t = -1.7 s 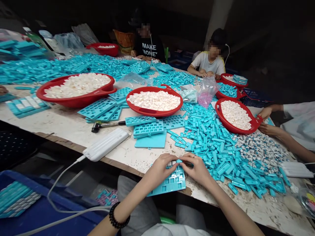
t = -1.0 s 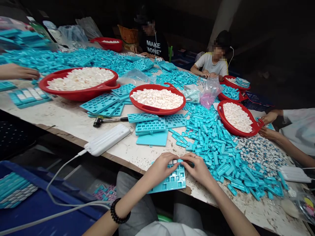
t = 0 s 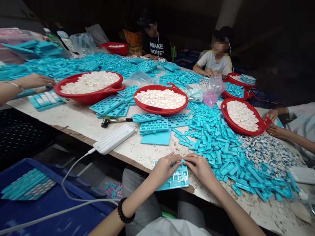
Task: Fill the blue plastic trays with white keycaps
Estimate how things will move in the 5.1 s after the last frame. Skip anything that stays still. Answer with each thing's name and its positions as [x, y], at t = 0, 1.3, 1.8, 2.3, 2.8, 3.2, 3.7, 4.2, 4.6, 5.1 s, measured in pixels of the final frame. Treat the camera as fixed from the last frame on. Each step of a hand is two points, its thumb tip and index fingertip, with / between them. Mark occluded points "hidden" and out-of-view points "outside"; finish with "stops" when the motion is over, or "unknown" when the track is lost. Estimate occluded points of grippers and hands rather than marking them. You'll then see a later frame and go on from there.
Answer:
blue plastic keycap tray: [172, 175] [171, 172] [169, 174] [169, 173] [177, 169] [177, 169] [177, 171] [180, 171] [180, 172] [180, 174]
left hand: [182, 162]/[184, 159] [174, 159]/[182, 155] [174, 169]/[181, 154] [183, 176]/[193, 159] [184, 160]/[189, 150] [179, 158]/[182, 146] [181, 157]/[187, 152] [182, 158]/[187, 153] [169, 152]/[174, 148] [158, 125]/[163, 124]
right hand: [184, 161]/[180, 158] [251, 155]/[252, 153] [247, 156]/[246, 156] [246, 155]/[245, 154] [255, 154]/[254, 149] [230, 145]/[225, 143] [237, 153]/[235, 150] [236, 153]/[237, 153] [193, 155]/[194, 154] [179, 157]/[175, 155]

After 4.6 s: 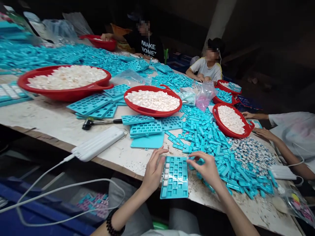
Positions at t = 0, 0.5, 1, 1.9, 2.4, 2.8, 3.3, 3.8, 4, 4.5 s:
blue plastic keycap tray: [175, 177] [175, 180] [174, 180] [175, 178] [175, 179] [173, 182] [171, 182] [175, 182] stops
white keycap: hidden hidden hidden hidden [139, 99] [173, 159] [171, 161] [174, 156] [172, 160] [173, 159]
left hand: [164, 156]/[169, 153] [152, 128]/[158, 127] [139, 104]/[137, 103] [139, 105]/[138, 104] [142, 98]/[140, 98] [177, 160]/[172, 154] [175, 161]/[172, 159] [168, 168]/[172, 159] [167, 169]/[172, 159] [168, 169]/[175, 158]
right hand: [189, 159]/[189, 158] [173, 161]/[169, 160] [173, 161]/[170, 161] [173, 161]/[171, 160] [173, 161]/[170, 160] [174, 162]/[175, 150] [172, 165]/[172, 160] [176, 157]/[174, 156] [173, 161]/[171, 160] [173, 159]/[171, 159]

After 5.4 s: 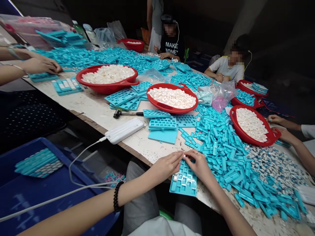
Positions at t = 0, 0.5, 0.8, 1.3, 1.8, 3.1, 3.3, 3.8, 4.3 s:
left hand: [179, 163]/[185, 155] [180, 165]/[186, 155] [182, 165]/[186, 153] [179, 165]/[189, 157] [179, 162]/[184, 153] [185, 153]/[184, 149] [183, 152]/[185, 145] [179, 152]/[181, 152] [179, 153]/[182, 153]
right hand: [185, 157]/[181, 155] [184, 157]/[180, 156] [192, 159]/[191, 147] [261, 158]/[259, 156] [258, 157]/[256, 157] [187, 159]/[187, 157] [186, 159]/[185, 156] [182, 162]/[179, 159] [182, 161]/[180, 160]

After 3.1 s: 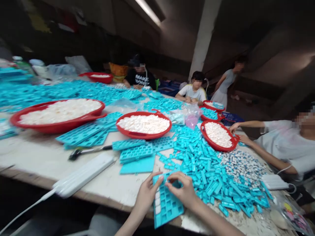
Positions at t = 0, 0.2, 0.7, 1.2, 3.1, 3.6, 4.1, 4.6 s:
blue plastic keycap tray: [167, 200] [169, 200] [167, 202] [168, 202] [169, 185] [167, 189] [168, 210] [168, 205]
white keycap: [165, 177] [165, 178] [161, 180] [162, 181] hidden [164, 183] [161, 188] [161, 184]
left hand: [164, 177]/[164, 175] [162, 178]/[164, 169] [158, 179]/[161, 178] [159, 180]/[163, 180] unknown
right hand: [167, 183]/[167, 181] [166, 184]/[164, 182] [163, 189]/[159, 187] [163, 189]/[161, 188] [161, 187]/[161, 180] [165, 182]/[164, 176] [163, 189]/[161, 184] [165, 187]/[163, 184]

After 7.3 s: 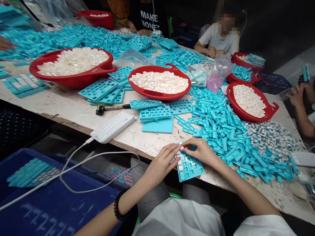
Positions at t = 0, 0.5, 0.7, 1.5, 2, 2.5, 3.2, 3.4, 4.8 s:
blue plastic keycap tray: [188, 163] [188, 161] [188, 160] [186, 161] [186, 161] [186, 158] [185, 162] [184, 161] [180, 153]
white keycap: [181, 147] [180, 145] [181, 144] [180, 145] [180, 144] [181, 144] [178, 143] [177, 144] [174, 144]
left hand: [179, 158]/[184, 145] [179, 159]/[186, 147] [176, 163]/[184, 148] [183, 165]/[184, 149] [184, 164]/[185, 149] [185, 166]/[186, 149] [179, 152]/[178, 138] [180, 155]/[173, 136] [172, 145]/[172, 129]
right hand: [183, 149]/[180, 148] [182, 149]/[179, 149] [184, 150]/[179, 150] [185, 153]/[179, 148] [185, 152]/[179, 149] [183, 155]/[180, 148] [177, 148]/[179, 145] [176, 152]/[181, 131] [168, 155]/[183, 121]

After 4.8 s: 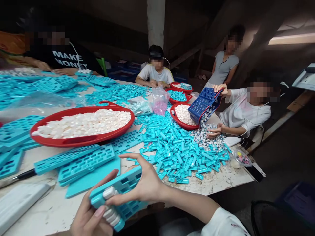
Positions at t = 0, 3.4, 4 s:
blue plastic keycap tray: [120, 199] [131, 193] [135, 188]
white keycap: [109, 193] [123, 174] [126, 173]
left hand: [104, 196]/[107, 175] [125, 175]/[125, 169] [122, 179]/[124, 168]
right hand: [99, 212]/[120, 160] [200, 135]/[201, 132] [128, 187]/[122, 188]

